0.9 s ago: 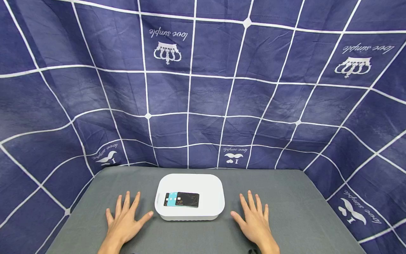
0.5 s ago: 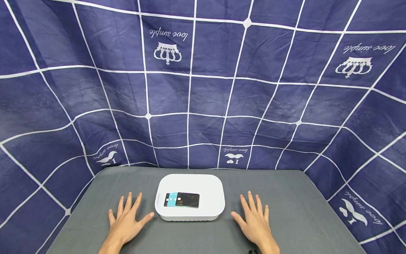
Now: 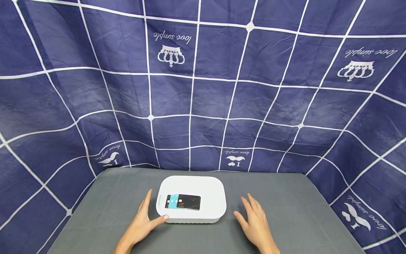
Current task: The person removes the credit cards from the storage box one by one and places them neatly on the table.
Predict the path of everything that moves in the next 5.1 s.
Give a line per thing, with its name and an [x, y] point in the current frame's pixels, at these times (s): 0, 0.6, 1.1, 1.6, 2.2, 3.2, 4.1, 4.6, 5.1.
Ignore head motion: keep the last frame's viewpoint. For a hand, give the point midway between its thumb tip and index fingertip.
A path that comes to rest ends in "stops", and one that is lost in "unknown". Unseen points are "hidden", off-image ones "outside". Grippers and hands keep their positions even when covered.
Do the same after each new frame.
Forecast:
black VIP card: [189, 202] [189, 202] [189, 202] [189, 202] [188, 201] [189, 202] [189, 196] [188, 193] [201, 192]
left hand: [154, 205] [162, 204] stops
right hand: [236, 208] [225, 208] [203, 202] [191, 187] [185, 197] [187, 206] [187, 200] [186, 197] [199, 197]

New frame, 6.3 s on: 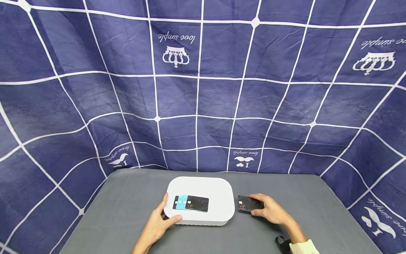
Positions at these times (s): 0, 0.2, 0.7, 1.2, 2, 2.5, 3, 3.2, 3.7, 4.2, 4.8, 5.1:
right hand: [249, 207] [247, 207] [245, 207] [245, 206] [245, 206] [244, 205] [244, 198] [243, 193] [215, 188] [194, 193] [190, 204] [191, 208]

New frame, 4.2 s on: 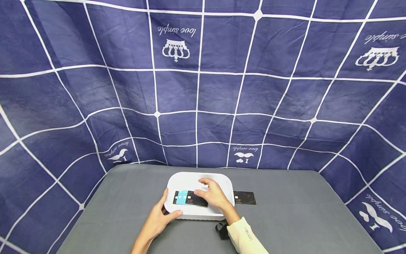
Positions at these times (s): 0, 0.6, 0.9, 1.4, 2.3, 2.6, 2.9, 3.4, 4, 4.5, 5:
black VIP card: [197, 199] [196, 198] [195, 198] [195, 199] [195, 195] [195, 195] [195, 194] [201, 194] [240, 197] [260, 202] [265, 204]
right hand: [194, 189] [190, 200] [191, 203] [192, 203] [192, 199] [192, 200] [191, 199] [198, 197] [237, 200] [257, 205] [262, 208]

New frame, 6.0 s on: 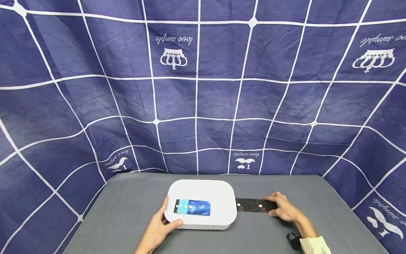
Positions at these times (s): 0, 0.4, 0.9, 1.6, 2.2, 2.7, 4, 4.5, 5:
right hand: [266, 211] [267, 211] [266, 211] [266, 210] [256, 196] [216, 197] [192, 209] [193, 213] [195, 212]

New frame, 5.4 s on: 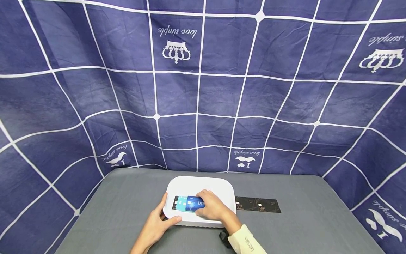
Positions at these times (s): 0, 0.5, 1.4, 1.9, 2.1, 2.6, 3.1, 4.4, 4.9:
dark blue VIP card: [196, 204] [197, 201] [199, 200] [198, 201] [198, 202] [199, 200] [214, 197] [262, 204] [287, 207]
right hand: [194, 208] [193, 205] [195, 204] [195, 205] [194, 205] [195, 204] [210, 201] [257, 208] [283, 211]

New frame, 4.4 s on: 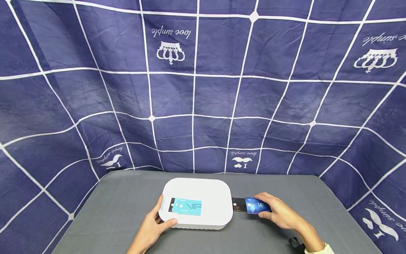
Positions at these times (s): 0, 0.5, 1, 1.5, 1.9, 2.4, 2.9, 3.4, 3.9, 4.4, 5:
dark blue VIP card: [258, 206] [283, 208] [290, 210] [287, 209] stops
right hand: [254, 210] [280, 211] [288, 215] [287, 213] [286, 213] [287, 212] [287, 210] [281, 204] [220, 208] [185, 205] [179, 210]

